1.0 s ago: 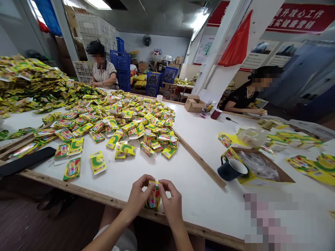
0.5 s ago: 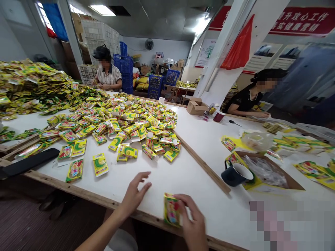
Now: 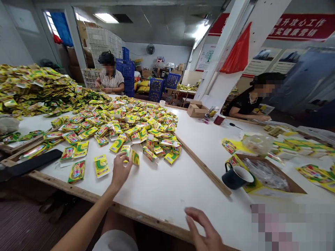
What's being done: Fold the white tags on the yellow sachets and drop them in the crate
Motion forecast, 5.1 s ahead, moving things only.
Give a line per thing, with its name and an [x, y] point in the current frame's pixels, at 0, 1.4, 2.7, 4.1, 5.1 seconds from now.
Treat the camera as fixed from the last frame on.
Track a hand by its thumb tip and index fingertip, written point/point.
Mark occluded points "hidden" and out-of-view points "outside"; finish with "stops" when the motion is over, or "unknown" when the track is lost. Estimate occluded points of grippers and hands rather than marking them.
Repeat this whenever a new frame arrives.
yellow sachet: [131, 156] [155, 202] hidden hidden hidden
yellow sachet: [102, 166] [102, 166] [113, 164] [156, 201] [195, 222]
left hand: [131, 159]/[130, 162] [156, 190]/[158, 190] [111, 170]/[115, 168] [157, 190]/[157, 183] [146, 171]/[148, 166]
right hand: [178, 213]/[177, 205] [162, 193]/[160, 191] unknown

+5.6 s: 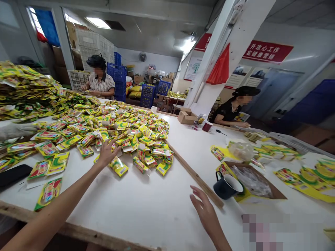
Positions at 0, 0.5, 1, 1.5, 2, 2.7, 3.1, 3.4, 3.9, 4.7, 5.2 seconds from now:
heap of yellow sachets: [140, 146] [140, 146] [136, 150] [143, 176] [145, 184] [150, 182] stops
yellow sachet: hidden hidden hidden hidden [147, 221] [171, 234] [172, 235] [172, 237] [173, 237] hidden hidden
yellow sachet: hidden hidden hidden hidden hidden hidden [176, 212] [176, 212] [176, 212] [176, 212] [178, 224]
left hand: [120, 146]/[117, 140] [123, 129]/[119, 125] [130, 135]/[129, 132] [137, 154]/[136, 150] [130, 161]/[129, 155] [164, 231]/[164, 212] [168, 227]/[170, 217] [168, 226]/[171, 216] [172, 224]/[173, 221] [165, 227]/[168, 227] [161, 228]/[165, 216]
right hand: [192, 195]/[190, 187] [156, 136]/[158, 134] [146, 139]/[149, 139] [153, 158]/[154, 155] [161, 204]/[158, 189] [176, 216]/[174, 213] [179, 227]/[177, 225] [180, 224]/[177, 219] [179, 222]/[177, 221] outside/[229, 243] [183, 215]/[177, 217]

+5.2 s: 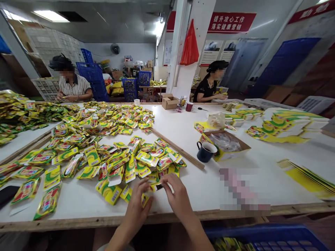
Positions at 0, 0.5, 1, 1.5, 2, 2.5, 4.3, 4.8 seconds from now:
yellow sachet: [156, 187] [160, 198] [158, 198] [159, 198] [158, 197] [157, 197] hidden hidden
yellow sachet: [128, 194] [128, 194] [128, 194] [128, 194] [128, 194] [128, 194] [141, 198] [152, 199]
left hand: [151, 197]/[151, 187] [159, 196]/[158, 185] [157, 188]/[157, 183] [158, 186]/[158, 186] [156, 185]/[159, 184] [156, 186]/[159, 184] [141, 207]/[146, 197] [150, 191]/[149, 184]
right hand: [164, 181]/[160, 184] [166, 191]/[165, 184] [164, 187]/[162, 180] [162, 183]/[160, 185] [161, 185]/[159, 186] [159, 186]/[159, 186] unknown

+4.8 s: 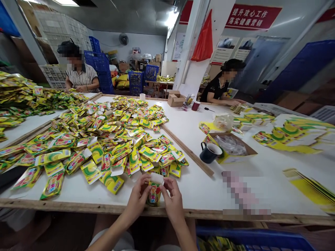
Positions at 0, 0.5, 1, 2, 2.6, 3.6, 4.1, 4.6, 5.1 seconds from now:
yellow sachet: hidden hidden hidden hidden [166, 187] [157, 194] [157, 194] [157, 195] hidden
left hand: [152, 185]/[151, 177] [151, 183]/[152, 181] [152, 181]/[153, 180] [151, 188]/[153, 188] [153, 189]/[152, 177] [155, 186]/[158, 183] [156, 182]/[158, 180] [155, 189]/[158, 185] [153, 188]/[156, 186]
right hand: [161, 184]/[161, 180] [156, 183]/[154, 181] [156, 181]/[155, 182] [187, 180]/[186, 173] [173, 181]/[174, 185] [162, 185]/[160, 183] [161, 181]/[160, 181] [161, 186]/[158, 184] [219, 217]/[216, 212]

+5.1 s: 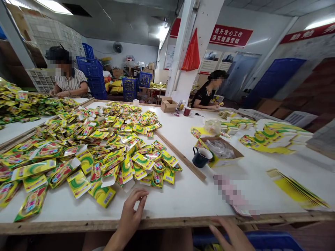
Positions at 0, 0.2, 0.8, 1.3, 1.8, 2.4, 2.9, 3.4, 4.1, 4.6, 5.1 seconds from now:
yellow sachet: hidden hidden [156, 182] [152, 204] [151, 205] [151, 204] [206, 230] hidden hidden hidden hidden
yellow sachet: hidden hidden hidden [170, 158] [170, 158] [170, 158] [170, 158] [170, 158] [171, 165] [153, 202] [152, 205]
left hand: [146, 197]/[149, 196] [144, 198]/[148, 196] [145, 196]/[143, 183] [152, 199]/[152, 192] [150, 194]/[151, 192] [150, 191]/[151, 190] [146, 195]/[148, 191] [146, 198]/[149, 198] [146, 198]/[146, 188] [148, 198]/[150, 186] [149, 195]/[152, 192]
right hand: [212, 225]/[210, 220] [167, 189]/[162, 182] [165, 181]/[162, 182] [157, 195]/[157, 191] [155, 193]/[153, 190] [155, 190]/[153, 191] [199, 212]/[201, 219] [173, 173]/[167, 167] [172, 168]/[175, 161] [160, 192]/[157, 190] [157, 193]/[153, 190]

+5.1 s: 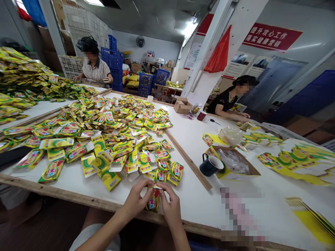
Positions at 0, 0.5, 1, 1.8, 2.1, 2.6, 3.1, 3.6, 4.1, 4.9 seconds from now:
yellow sachet: [153, 199] [153, 197] [153, 197] [152, 198] [205, 244] hidden hidden hidden hidden hidden
yellow sachet: [176, 172] [176, 172] [176, 172] [176, 172] [176, 172] [179, 171] [153, 196] [153, 197] [154, 197] [185, 217]
left hand: [152, 189]/[156, 187] [154, 181]/[156, 182] [153, 185]/[155, 182] [153, 191]/[156, 187] [152, 187]/[154, 180] [152, 189]/[154, 189] [152, 192]/[154, 180] [151, 186]/[154, 180] [155, 187]/[158, 185] [151, 189]/[152, 179]
right hand: [160, 189]/[156, 186] [159, 183]/[158, 184] [159, 182]/[159, 185] [157, 190]/[157, 185] [200, 216]/[200, 217] [175, 172]/[183, 169] [160, 195]/[163, 186] [161, 186]/[161, 182] [158, 187]/[156, 185] [188, 204]/[185, 204]

